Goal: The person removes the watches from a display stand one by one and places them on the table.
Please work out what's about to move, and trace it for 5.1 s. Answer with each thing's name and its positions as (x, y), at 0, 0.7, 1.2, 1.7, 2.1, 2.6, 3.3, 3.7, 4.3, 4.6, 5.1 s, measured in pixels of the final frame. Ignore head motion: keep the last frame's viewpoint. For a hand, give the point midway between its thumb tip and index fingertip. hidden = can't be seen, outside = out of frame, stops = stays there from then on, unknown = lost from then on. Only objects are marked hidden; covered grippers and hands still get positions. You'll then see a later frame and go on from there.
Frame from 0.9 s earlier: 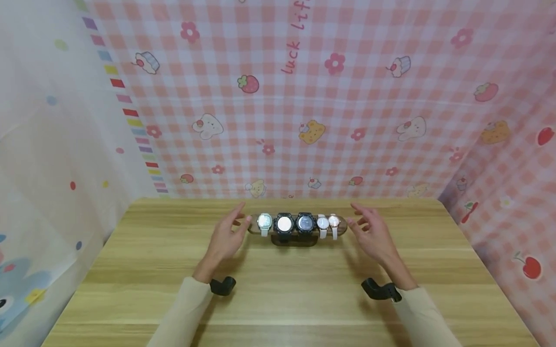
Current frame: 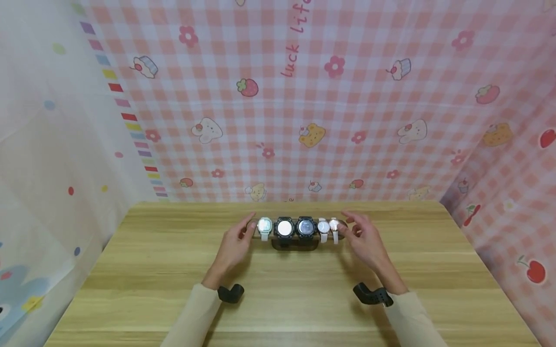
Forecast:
rose-gold watch with white strap: (334, 227) (335, 228) (334, 228) (335, 228) (340, 229) (344, 229) (348, 230) (352, 231) (361, 238) (363, 243) (363, 258)
right hand: (335, 217) (332, 220) (329, 218) (330, 218) (335, 219) (338, 219) (343, 221) (346, 222) (353, 228) (355, 233) (355, 248)

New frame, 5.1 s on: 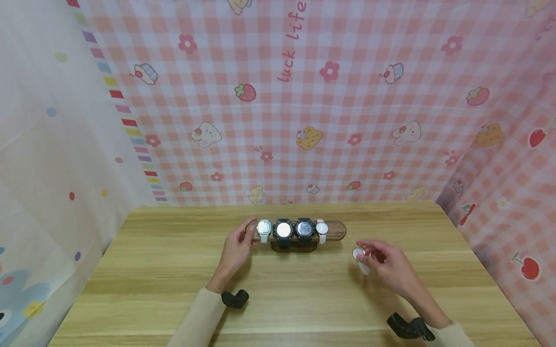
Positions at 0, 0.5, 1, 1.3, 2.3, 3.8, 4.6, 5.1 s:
rose-gold watch with white strap: (361, 257) (355, 266) (347, 273) (343, 275) stops
right hand: (353, 248) (348, 258) (338, 263) (335, 265) (332, 267) (317, 221) stops

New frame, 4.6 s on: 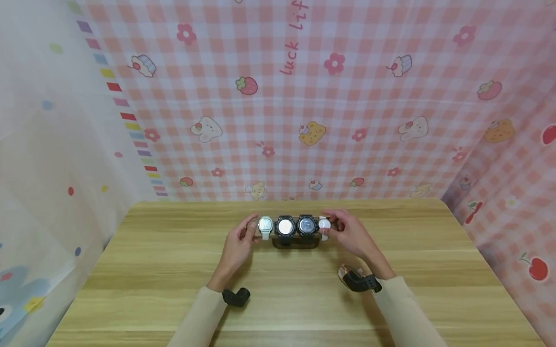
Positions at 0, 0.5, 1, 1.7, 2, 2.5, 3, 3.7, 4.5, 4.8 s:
silver watch with white strap: (324, 227) (324, 227) (326, 228) (330, 227) (334, 227) (340, 228) (348, 228) (354, 235) (346, 243) (339, 248)
right hand: (318, 220) (317, 220) (317, 221) (322, 221) (326, 220) (331, 221) (338, 222) (345, 227) (337, 238) (329, 242)

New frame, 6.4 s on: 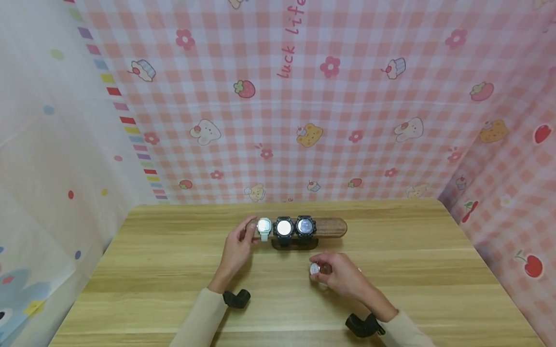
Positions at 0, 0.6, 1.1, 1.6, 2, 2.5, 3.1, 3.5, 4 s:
right hand: (307, 264) (305, 268) (305, 269) (303, 273) (303, 274) (306, 263) (312, 233) (308, 222) (301, 220)

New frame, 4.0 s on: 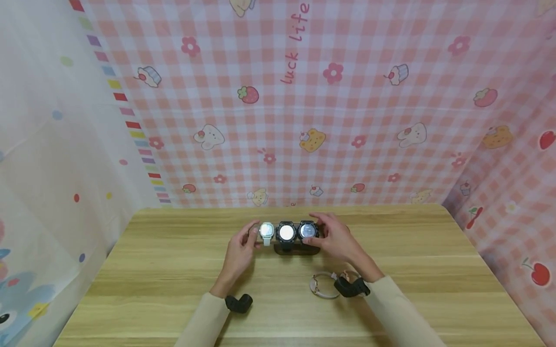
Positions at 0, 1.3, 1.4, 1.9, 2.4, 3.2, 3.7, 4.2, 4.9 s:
black sports watch with dark face: (308, 231) (309, 231) (310, 231) (315, 232) (321, 231) (335, 231) (342, 230) (346, 231) (354, 233)
right hand: (303, 225) (305, 228) (305, 228) (311, 227) (317, 227) (331, 227) (337, 227) (340, 228) (348, 230)

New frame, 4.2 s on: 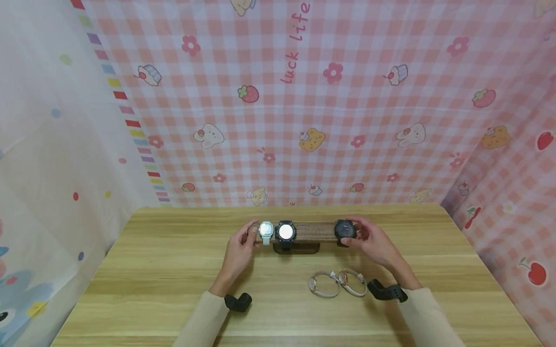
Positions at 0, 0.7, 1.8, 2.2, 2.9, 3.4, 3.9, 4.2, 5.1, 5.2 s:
black sports watch with dark face: (345, 230) (353, 233) (335, 238) (318, 248) (294, 267) (290, 276) (290, 278) stops
right hand: (339, 227) (347, 229) (327, 235) (310, 244) (286, 261) (283, 269) (282, 271) (281, 272) stops

